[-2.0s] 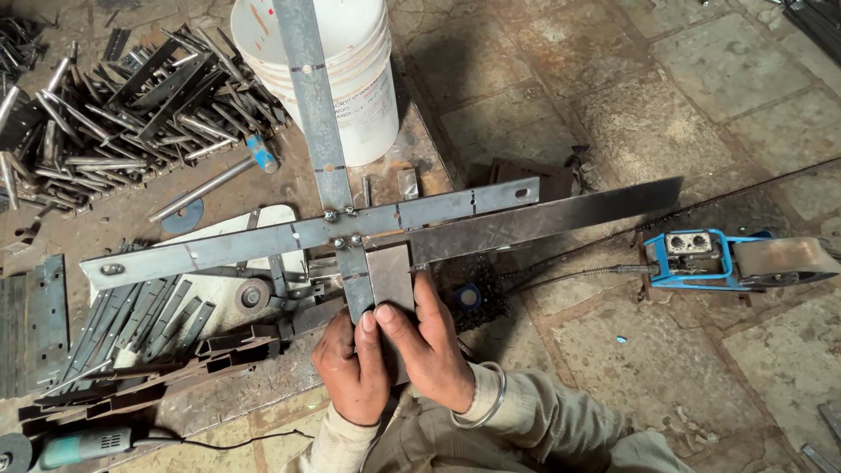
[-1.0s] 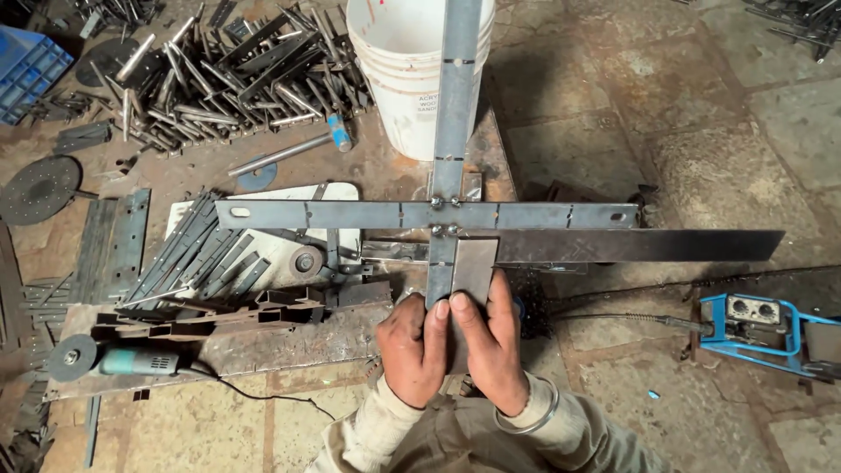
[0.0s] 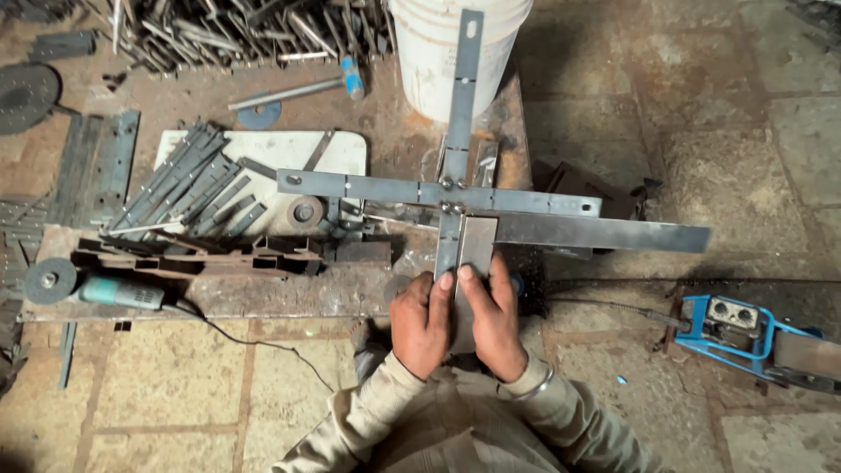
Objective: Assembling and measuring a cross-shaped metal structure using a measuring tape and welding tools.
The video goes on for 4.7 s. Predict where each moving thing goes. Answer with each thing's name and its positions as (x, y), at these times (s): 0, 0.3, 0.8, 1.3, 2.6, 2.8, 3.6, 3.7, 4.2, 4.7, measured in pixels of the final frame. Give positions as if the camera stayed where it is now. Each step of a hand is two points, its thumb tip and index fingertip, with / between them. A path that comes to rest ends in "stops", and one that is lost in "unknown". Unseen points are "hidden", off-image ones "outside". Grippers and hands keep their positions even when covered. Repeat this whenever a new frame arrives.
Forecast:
welded steel cross: (452, 196) (396, 213) (385, 215) (386, 210) (296, 210) (269, 189) (251, 161) (255, 159) (336, 180) (451, 231)
steel try square: (559, 231) (575, 262) (556, 278) (536, 276) (391, 236) (383, 207) (323, 165) (321, 159) (323, 168) (323, 168)
left hand: (444, 277)/(437, 298) (403, 281)/(409, 303) (393, 277)/(397, 300) (393, 272)/(402, 292) (299, 270)/(308, 295) (269, 248)/(280, 270) (238, 217)/(245, 239) (243, 218)/(247, 239) (301, 232)/(299, 252) (337, 245)/(363, 277)
right hand: (467, 272)/(463, 257) (502, 286)/(498, 277) (495, 304)/(495, 312) (488, 305)/(496, 321) (395, 295)/(403, 282) (380, 268)/(393, 255) (328, 225)/(334, 215) (331, 228)/(338, 220) (404, 230)/(421, 213) (469, 284)/(481, 292)

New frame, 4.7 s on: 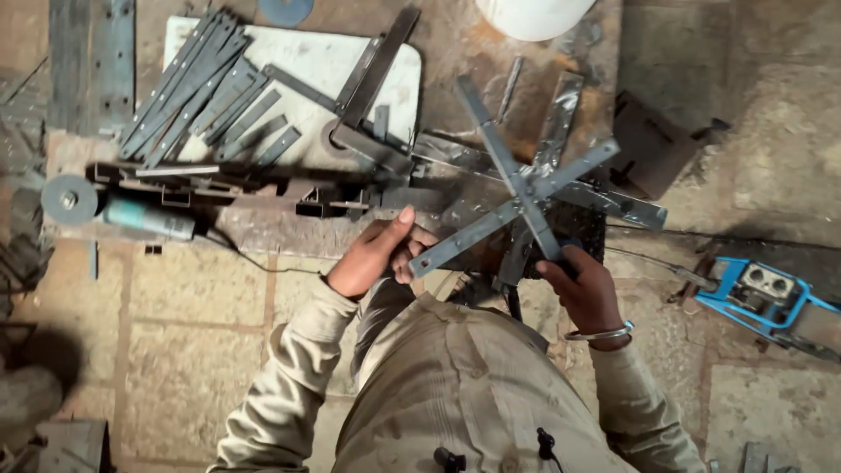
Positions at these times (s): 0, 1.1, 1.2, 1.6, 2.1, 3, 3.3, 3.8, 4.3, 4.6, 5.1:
welded steel cross: (527, 200) (583, 220) (581, 220) (557, 221) (560, 222) (534, 188) stops
left hand: (406, 216)/(427, 249) (440, 258)/(448, 269) (444, 261)/(449, 270) (437, 268)/(440, 276) (436, 261)/(443, 269) (431, 317)/(423, 313) (425, 326)/(418, 324) (442, 319)/(432, 315) (450, 319)/(439, 315) (442, 320)/(432, 315) (442, 318)/(436, 314)
right hand: (541, 265)/(552, 273) (584, 286)/(590, 288) (583, 287)/(588, 289) (568, 286)/(577, 289) (568, 288)/(575, 295) (572, 218)/(579, 205) (572, 203)/(578, 187) (578, 205)/(587, 189) (586, 211)/(595, 191) (587, 211)/(594, 193) (593, 208)/(605, 196)

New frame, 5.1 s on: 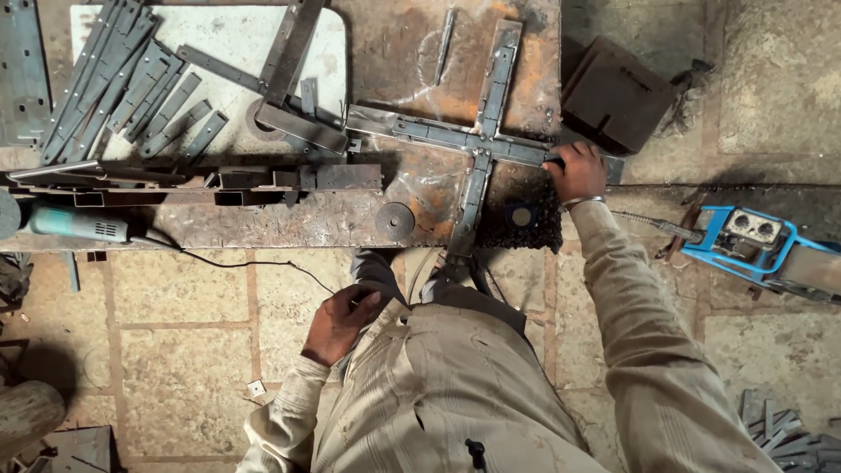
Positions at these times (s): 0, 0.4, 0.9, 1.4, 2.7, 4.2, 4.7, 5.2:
welded steel cross: (484, 146) (485, 145) (483, 145) (483, 144) (490, 147) (442, 106) outside outside
left hand: (376, 298)/(375, 294) (379, 298)/(374, 293) (384, 297)/(378, 292) (390, 285)/(386, 284) (426, 175)/(422, 137) (359, 262)/(353, 245) (240, 273)/(248, 263) (23, 118)/(38, 123)
right hand: (543, 166)/(554, 152) (550, 166)/(562, 153) (550, 164)/(562, 151) (573, 171)/(582, 155) (563, 185)/(573, 162) (477, 165)/(483, 164) (244, 50)/(254, 48) (244, 65)/(259, 58)

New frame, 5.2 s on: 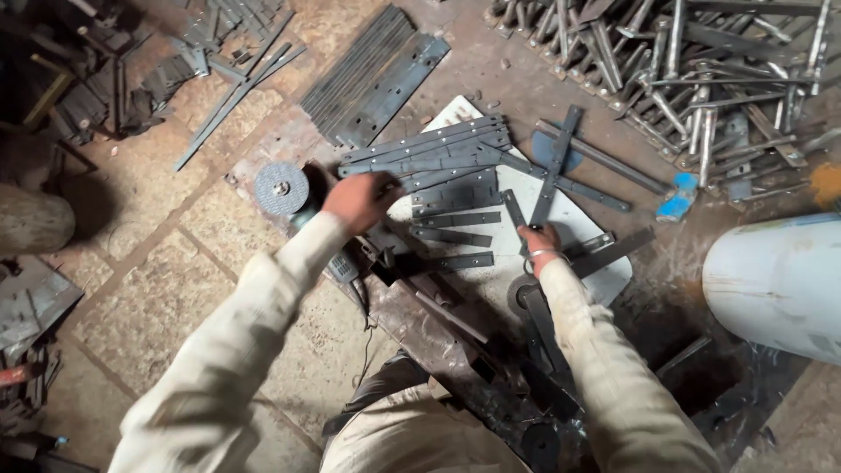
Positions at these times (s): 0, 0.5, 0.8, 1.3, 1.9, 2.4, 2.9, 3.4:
long flat steel strip: hidden (423, 144) (427, 139) (510, 141) outside (531, 469) (515, 441) (508, 416)
left hand: (400, 194)/(393, 190) (401, 172)/(404, 162) (388, 167)/(384, 152) (508, 175)/(506, 160) outside outside (459, 442)/(442, 422) (448, 410)/(443, 392)
right hand: (523, 228)/(532, 226) (652, 421)/(645, 401) outside/(642, 453) outside/(673, 452) outside outside outside/(575, 465) outside

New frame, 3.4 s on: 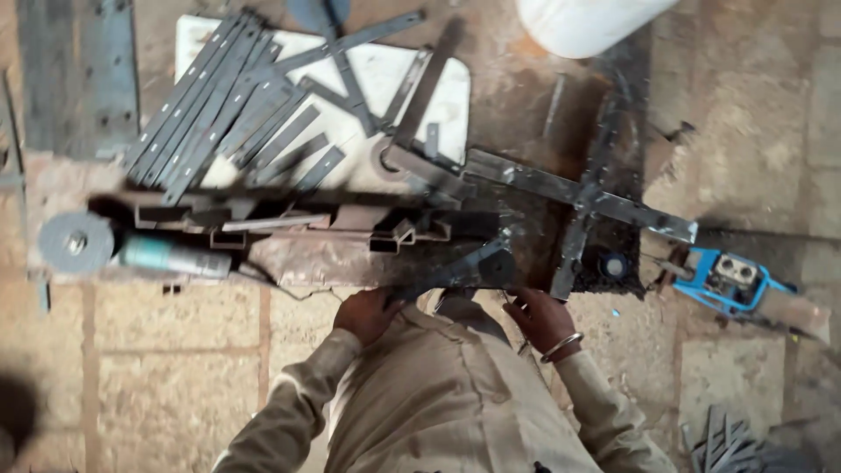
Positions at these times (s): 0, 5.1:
long flat steel strip: (453, 268) outside
left hand: (405, 302)/(397, 293) outside
right hand: (507, 307)/(511, 292) outside

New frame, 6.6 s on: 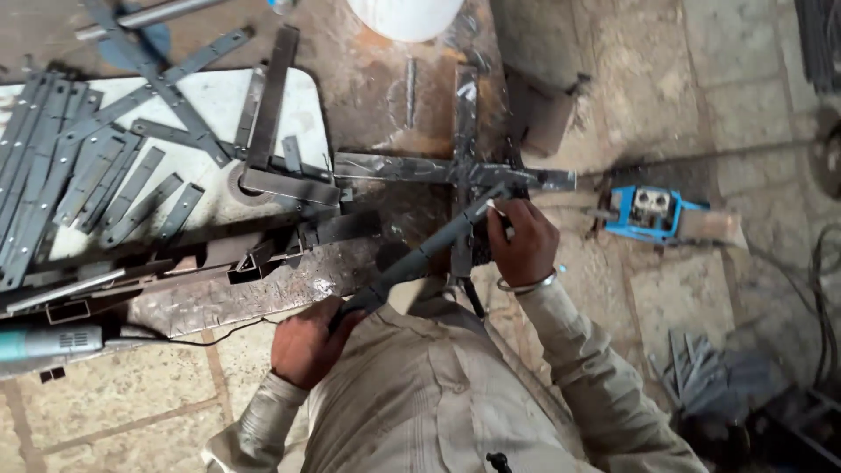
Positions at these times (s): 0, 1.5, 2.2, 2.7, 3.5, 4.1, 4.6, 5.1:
long flat steel strip: (427, 250) (472, 199) (472, 175) (474, 176) (463, 179) (461, 181) (460, 180) (464, 175)
left hand: (358, 317)/(342, 312) (424, 211)/(413, 197) (416, 180)/(407, 157) (400, 181)/(387, 161) (391, 184)/(372, 168) (390, 182)/(369, 173) (393, 182)/(371, 170) (442, 196)/(444, 179)
right hand: (494, 212)/(498, 209) (538, 208)/(541, 193) (538, 188)/(540, 177) (548, 194)/(556, 175) (534, 194)/(551, 170) (530, 188)/(575, 172) (534, 185)/(577, 171) (491, 194)/(488, 177)

